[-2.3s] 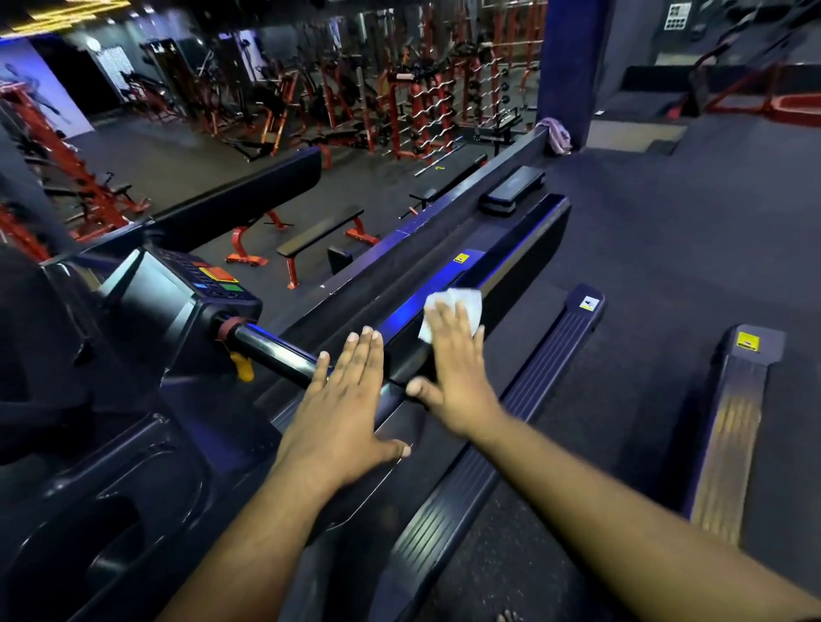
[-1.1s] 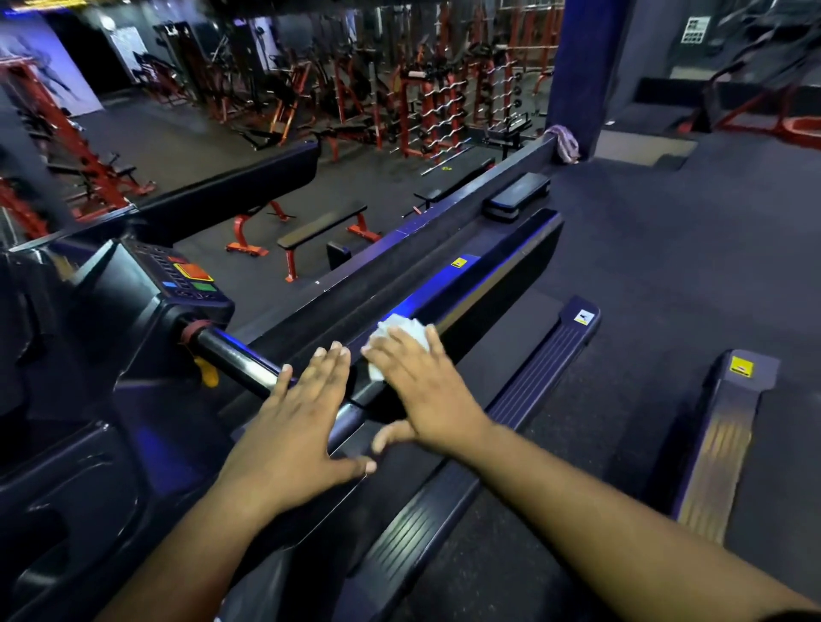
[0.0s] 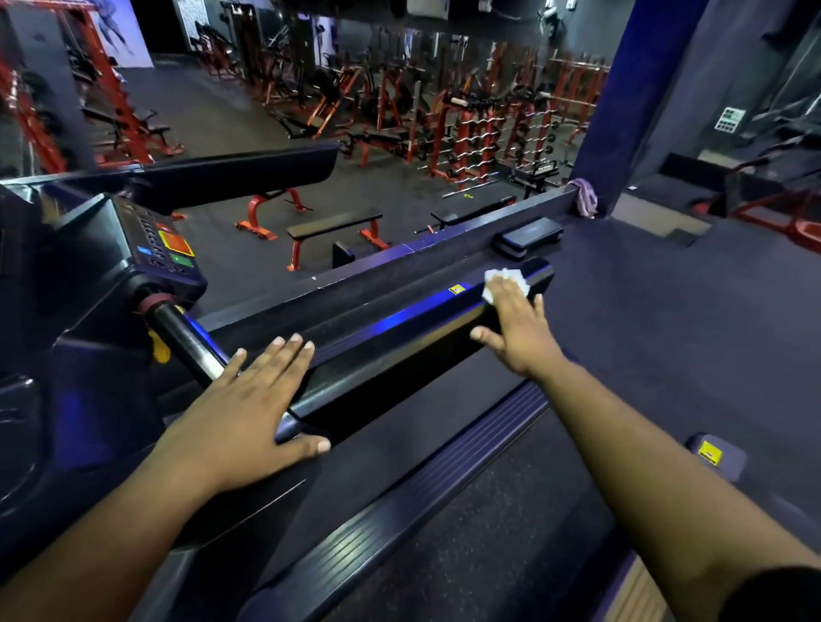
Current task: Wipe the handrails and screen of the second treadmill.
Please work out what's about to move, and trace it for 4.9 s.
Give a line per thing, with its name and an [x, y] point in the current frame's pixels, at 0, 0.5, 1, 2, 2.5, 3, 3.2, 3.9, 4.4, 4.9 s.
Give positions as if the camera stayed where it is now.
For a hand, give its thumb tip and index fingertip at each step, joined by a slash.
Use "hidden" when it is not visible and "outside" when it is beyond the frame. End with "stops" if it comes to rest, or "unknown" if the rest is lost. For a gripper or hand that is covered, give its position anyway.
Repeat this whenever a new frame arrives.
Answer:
white cleaning wipe: [505, 286] [460, 309] [448, 320] [438, 374] [498, 330] [509, 281] [509, 279] [520, 275] [538, 267] [552, 269]
left hand: [328, 439]/[306, 336] [331, 440]/[309, 335] [323, 453]/[301, 337] [330, 437]/[312, 333] [427, 373]/[420, 298] [437, 370]/[428, 290] [435, 371]/[428, 291] [434, 372]/[427, 291] [483, 356]/[469, 280] [530, 318]/[519, 255]
right hand: [470, 327]/[493, 277] [416, 367]/[441, 306] [384, 372]/[434, 310] [405, 359]/[443, 361] [469, 314]/[494, 319] [470, 317]/[482, 277] [479, 322]/[490, 275] [480, 290]/[508, 266] [504, 298]/[521, 261] [551, 276]/[537, 275]

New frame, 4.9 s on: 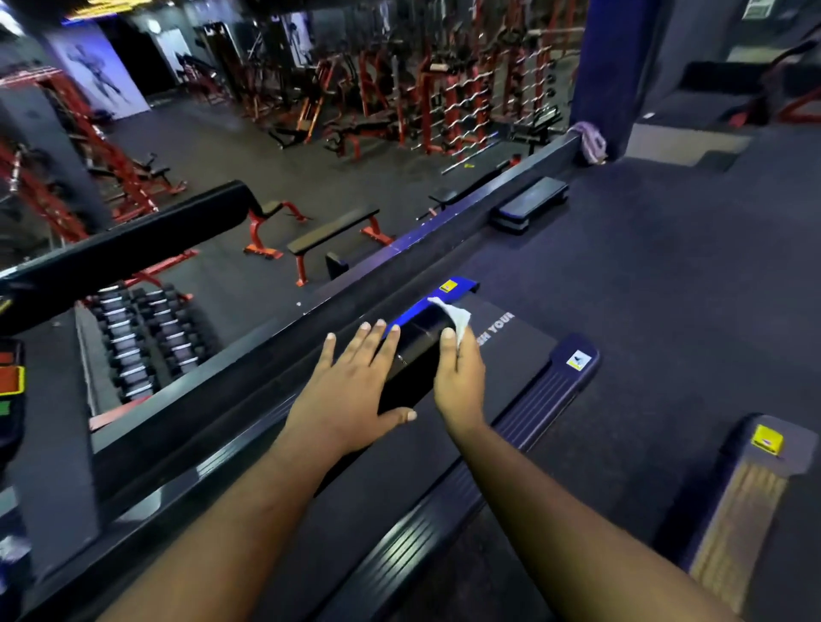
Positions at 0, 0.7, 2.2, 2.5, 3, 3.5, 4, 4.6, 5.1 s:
white cleaning wipe: [453, 319] [509, 326] [512, 192] [460, 195] [366, 175] [349, 205] [391, 314] [389, 308] [351, 343]
left hand: [416, 404]/[391, 319] [508, 336]/[486, 278] [509, 193]/[508, 196] [458, 202]/[457, 205] [366, 181]/[368, 187] [348, 211]/[351, 204] [400, 354]/[393, 396] [394, 345]/[386, 395] [396, 354]/[387, 397]
right hand: [450, 331]/[437, 328] [524, 326]/[509, 327] [520, 189]/[518, 192] [467, 192]/[466, 193] [366, 167]/[362, 172] [344, 202]/[336, 205] [398, 304]/[383, 326] [403, 264]/[387, 347] [344, 297]/[356, 387]

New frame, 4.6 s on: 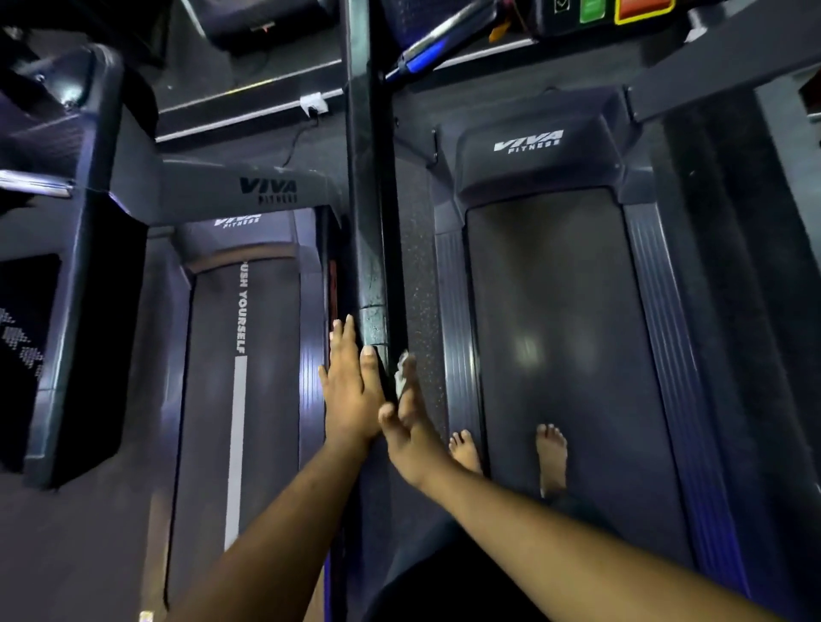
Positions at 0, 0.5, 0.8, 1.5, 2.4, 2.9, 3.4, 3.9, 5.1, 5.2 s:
white cleaning wipe: [403, 373] [409, 321] [406, 361] [385, 340] [401, 281] [397, 213] [390, 159] [381, 108] [361, 184] [365, 220]
left hand: [366, 349]/[348, 318] [369, 348]/[346, 318] [370, 348]/[347, 314] [378, 352]/[346, 316] [366, 322]/[346, 296] [365, 285]/[340, 266] [363, 260]/[339, 247] [361, 260]/[337, 246] [351, 305]/[319, 287] [347, 336]/[315, 319]
right hand: [379, 402]/[408, 357] [395, 322]/[410, 314] [390, 383]/[409, 350] [370, 348]/[388, 331] [383, 274]/[400, 278] [377, 190]/[399, 217] [367, 133]/[391, 168] [352, 88]/[387, 114] [357, 248]/[350, 180] [365, 292]/[352, 213]

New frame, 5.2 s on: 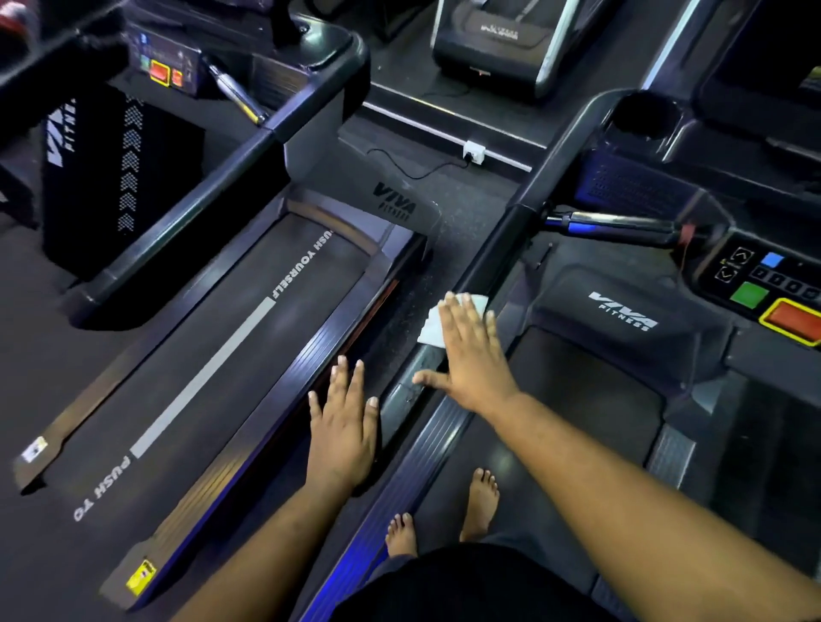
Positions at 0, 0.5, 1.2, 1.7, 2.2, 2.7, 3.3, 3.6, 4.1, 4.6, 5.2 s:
white cleaning wipe: [452, 321] [367, 452] [471, 416] [651, 365] outside outside outside outside outside outside outside
left hand: [372, 398]/[358, 362] [307, 457]/[293, 418] [458, 426]/[456, 405] [629, 353]/[621, 354] outside outside outside outside outside outside outside
right hand: [411, 378]/[445, 304] [369, 504]/[355, 439] [468, 412]/[466, 415] [664, 364]/[655, 359] outside outside outside outside outside outside outside

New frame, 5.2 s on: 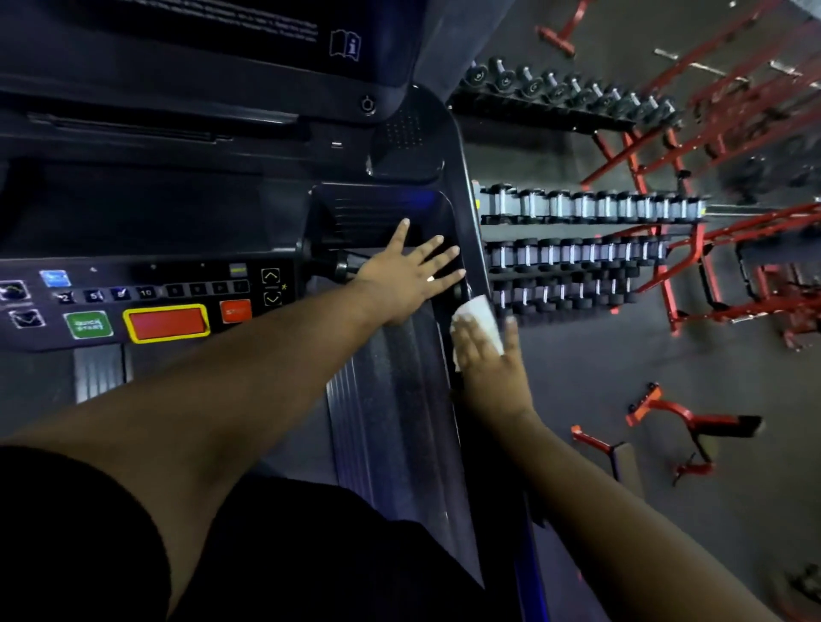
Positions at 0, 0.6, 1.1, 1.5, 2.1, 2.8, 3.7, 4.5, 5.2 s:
white cleaning wipe: [476, 328] [478, 339] [478, 317] [485, 345] [459, 330] [454, 376] [461, 408] [496, 449] [508, 544]
left hand: [408, 292]/[462, 265] [405, 298]/[466, 267] [404, 302]/[465, 267] [406, 300]/[465, 268] [405, 298]/[466, 269] [401, 302]/[464, 268] [410, 316]/[466, 289] [434, 413]/[484, 367] [458, 505]/[514, 462]
right hand: [450, 379]/[458, 322] [456, 394]/[468, 334] [444, 366]/[481, 301] [443, 393]/[490, 329] [441, 387]/[442, 337] [447, 419]/[428, 380] [464, 461]/[454, 420] [480, 485]/[476, 443] [495, 601]/[490, 558]

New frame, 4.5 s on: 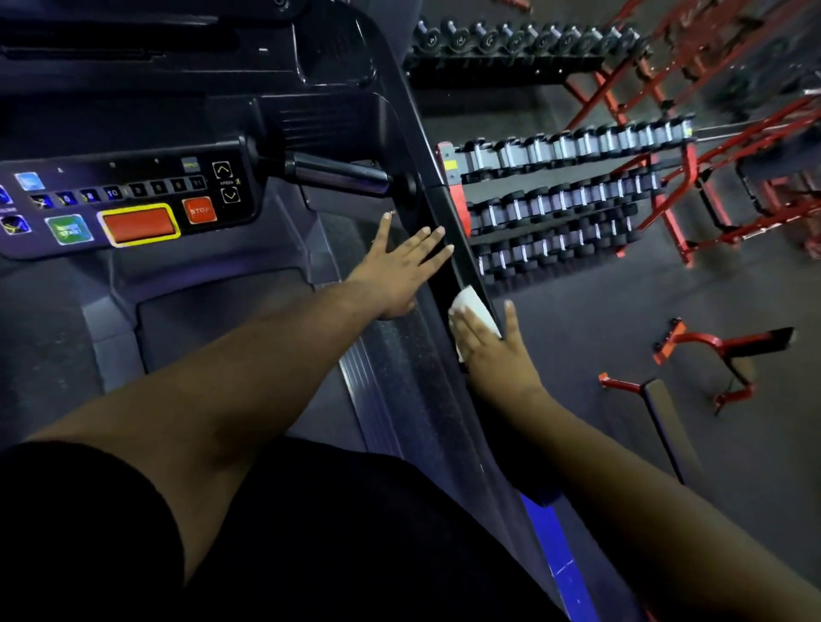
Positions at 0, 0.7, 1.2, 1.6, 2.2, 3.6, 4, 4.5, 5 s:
white cleaning wipe: [473, 318] [506, 411] [521, 410] [520, 420] [539, 459] [805, 603] [714, 481] [644, 417] [601, 450]
left hand: [410, 299]/[446, 241] [447, 375]/[489, 320] [454, 391]/[496, 338] [453, 391]/[497, 338] [475, 415]/[504, 351] [790, 589]/[774, 580] [696, 463]/[686, 457] [635, 422]/[624, 405] [591, 452]/[591, 444]
right hand: [465, 355]/[454, 316] [502, 463]/[492, 428] [485, 458]/[514, 395] [487, 460]/[523, 400] [526, 494]/[528, 449] outside [726, 482]/[737, 478] [660, 410]/[656, 410] [609, 451]/[598, 445]

